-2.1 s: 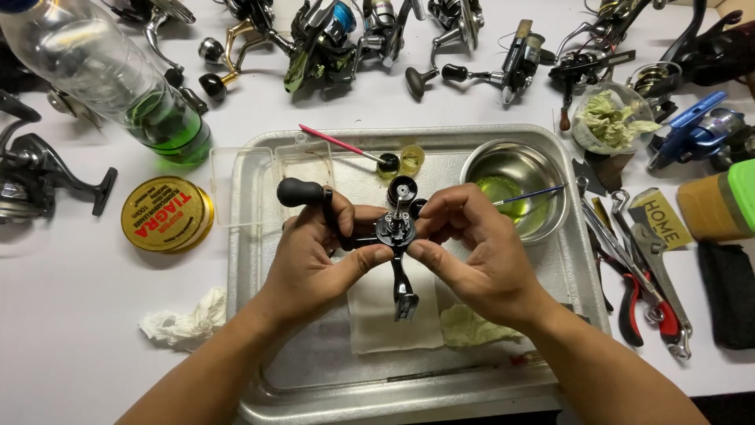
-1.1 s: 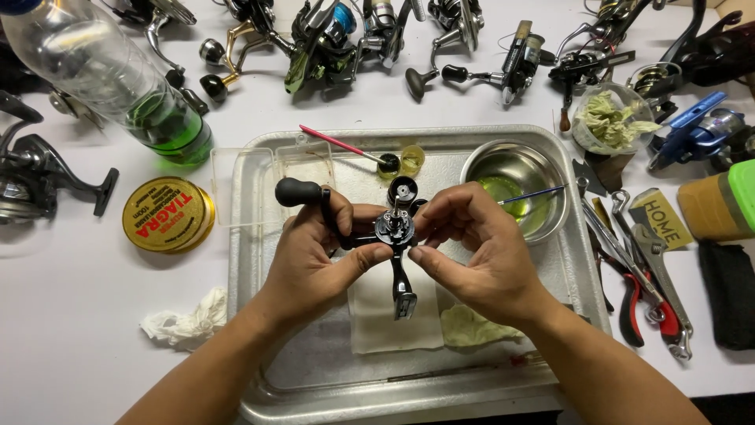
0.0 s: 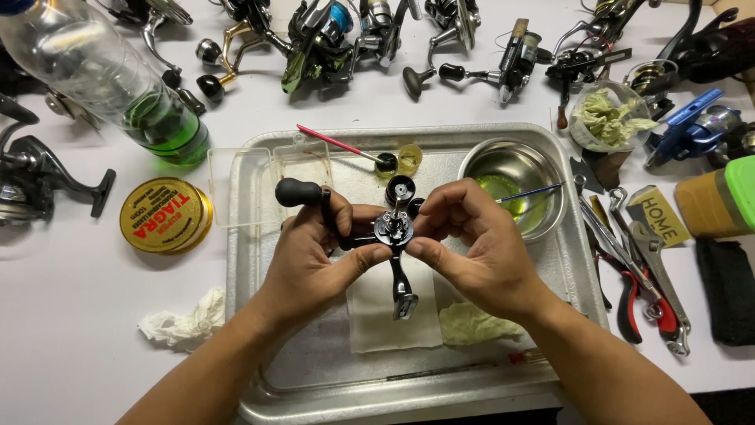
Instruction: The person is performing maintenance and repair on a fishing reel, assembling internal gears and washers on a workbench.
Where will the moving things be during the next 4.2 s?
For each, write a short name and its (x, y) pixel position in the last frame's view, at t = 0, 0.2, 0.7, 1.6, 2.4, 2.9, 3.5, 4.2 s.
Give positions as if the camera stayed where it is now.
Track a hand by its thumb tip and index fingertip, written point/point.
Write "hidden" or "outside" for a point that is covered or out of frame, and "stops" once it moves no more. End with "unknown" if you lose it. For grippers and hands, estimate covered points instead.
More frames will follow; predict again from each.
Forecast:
right hand: (411, 242)/(423, 207) (410, 245)/(423, 205) (410, 250)/(422, 218) (412, 241)/(424, 216) (414, 244)/(421, 223) (414, 243)/(425, 215) (411, 253)/(429, 216) (409, 247)/(422, 224)

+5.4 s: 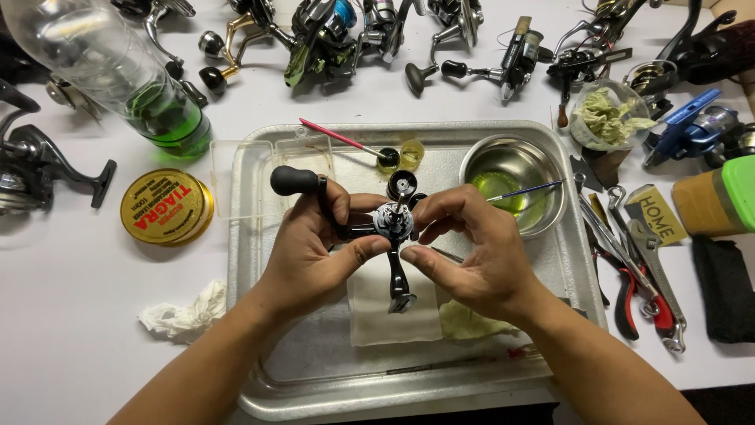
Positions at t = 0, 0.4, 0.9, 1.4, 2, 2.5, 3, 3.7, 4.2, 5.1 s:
right hand: (406, 252)/(424, 218) (413, 237)/(425, 216) (409, 245)/(426, 219) (410, 244)/(433, 218) (416, 230)/(433, 210) (413, 241)/(433, 218) (416, 236)/(435, 216) (414, 240)/(435, 215) (416, 239)/(433, 218) (414, 232)/(425, 210)

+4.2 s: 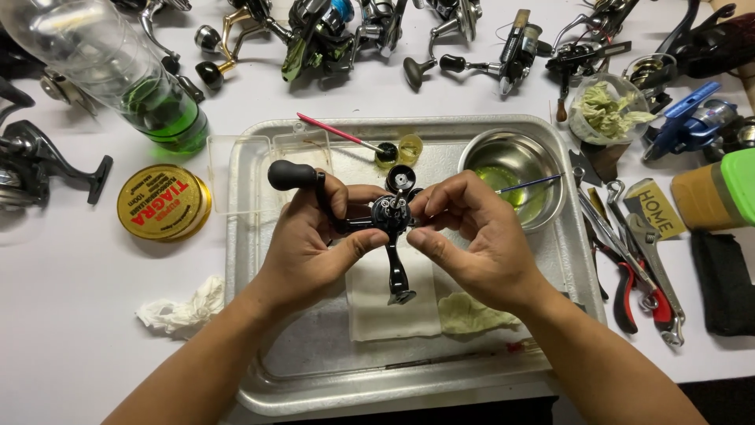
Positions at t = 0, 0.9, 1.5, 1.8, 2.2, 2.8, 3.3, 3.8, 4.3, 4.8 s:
black fishing reel body: (392, 228) (388, 225) (391, 228) (391, 228) (390, 227) (391, 228) (391, 227) (389, 224) (387, 224) (375, 210)
black reel crank handle: (314, 189) (308, 185) (313, 187) (315, 187) (315, 186) (315, 186) (316, 186) (316, 180) (314, 180) (297, 174)
left hand: (378, 231)/(341, 216) (372, 230)/(334, 213) (377, 232)/(340, 215) (380, 233)/(344, 216) (378, 233)/(341, 216) (378, 234)/(341, 216) (376, 228)/(340, 212) (372, 220)/(341, 206) (373, 220)/(342, 206) (357, 210)/(323, 196)
right hand: (414, 233)/(431, 212) (412, 226)/(423, 204) (411, 215)/(405, 220) (413, 223)/(410, 212) (410, 231)/(424, 210) (414, 227)/(424, 208) (412, 229)/(425, 206) (407, 233)/(426, 213) (403, 234)/(425, 208) (413, 222)/(426, 216)

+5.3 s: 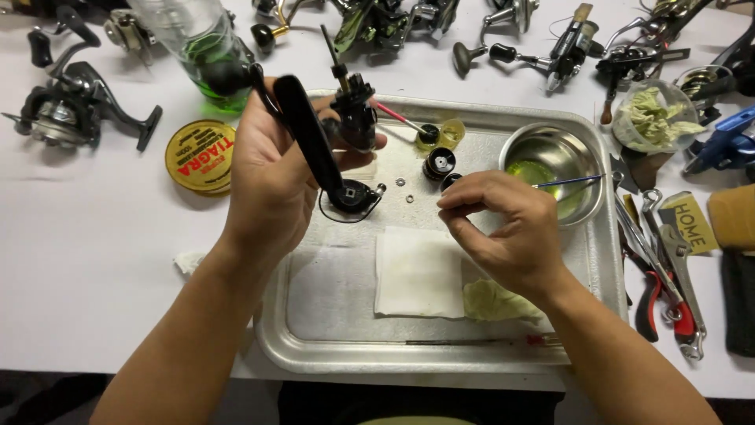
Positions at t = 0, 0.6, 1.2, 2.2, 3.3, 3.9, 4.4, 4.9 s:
black fishing reel body: (352, 118) (178, 196) (267, 227) (413, 249) (376, 227) (393, 224) (359, 198) (382, 247)
black reel crank handle: (283, 109) (79, 195) (179, 214) (312, 270) (291, 323) stops
small black bushing: hidden hidden hidden hidden hidden hidden (446, 171) (425, 181)
left hand: (336, 129)/(315, 99) (144, 214)/(132, 189) (269, 236)/(213, 232) (324, 295)/(303, 276) (390, 257)/(384, 212) (407, 247)/(400, 207) (369, 218)/(361, 174) (385, 268)/(392, 229)
right hand: (442, 209)/(442, 207) (272, 233)/(287, 242) (289, 304)/(274, 263) (450, 292)/(435, 296) (445, 275)/(427, 230) (395, 222)/(413, 208) (445, 169)/(457, 158) (410, 185)/(416, 174)

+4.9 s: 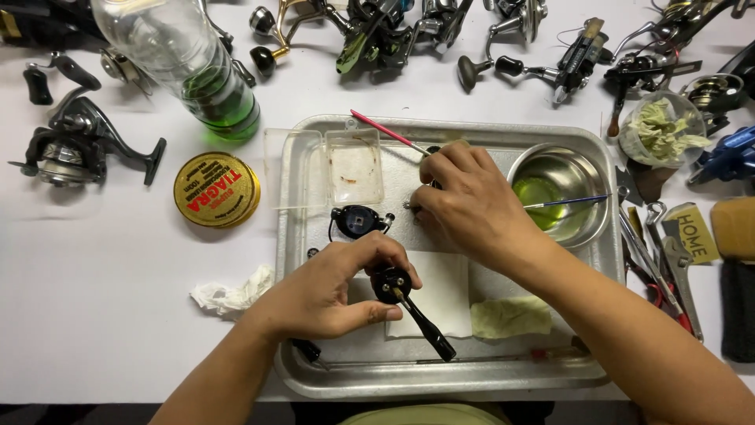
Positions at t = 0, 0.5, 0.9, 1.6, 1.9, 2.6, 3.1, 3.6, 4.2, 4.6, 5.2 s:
black fishing reel body: (399, 293) (401, 286) (407, 291) (402, 293) (405, 295) (408, 290) (402, 290) (380, 266) stops
small black bushing: (436, 210) (420, 211) stops
pink-handled screwdriver: (553, 303) (553, 303) (553, 303) (553, 303) (553, 303) (541, 280) (537, 282) (579, 284) (511, 278) (505, 275) (499, 272)
left hand: (403, 312)/(408, 275) (404, 301)/(410, 271) (408, 305)/(415, 273) (403, 309)/(408, 270) (406, 310)/(411, 273) (411, 308)/(421, 273) (409, 311)/(411, 267) (388, 291)/(387, 241) (376, 273)/(391, 247) stops
right hand: (420, 210)/(425, 198) (514, 218)/(518, 207) (506, 316)/(500, 300) (544, 321)/(543, 316) (565, 328)/(559, 332) (563, 302)/(573, 286) (554, 293)/(562, 281) (601, 304)/(591, 284) (544, 291)/(529, 283) (532, 287)/(523, 286) (525, 284)/(515, 281)

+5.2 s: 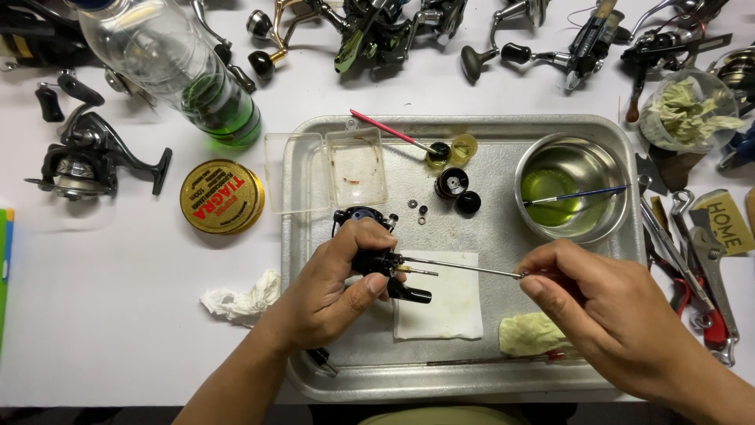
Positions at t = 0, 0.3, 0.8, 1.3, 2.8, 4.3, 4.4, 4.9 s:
black fishing reel body: (380, 268) (374, 270) (375, 267) (375, 259) (372, 255) (368, 250) (365, 251) (380, 282)
pink-handled screwdriver: (503, 273) (494, 272) (495, 272) (489, 246) (487, 236) (478, 228) (478, 225) (470, 229)
left hand: (377, 278)/(389, 248) (373, 277)/(383, 250) (369, 270)/(381, 245) (374, 261)/(383, 236) (376, 256)/(383, 232) (380, 249)/(383, 229) (378, 248)/(379, 229) (400, 283)/(416, 223)
right hand: (532, 283)/(523, 281) (519, 281)/(518, 289) (514, 289)/(521, 279) (500, 259)/(520, 247) (495, 244)/(500, 230) (481, 226)/(495, 229) (487, 223)/(498, 228) (486, 216)/(485, 231)

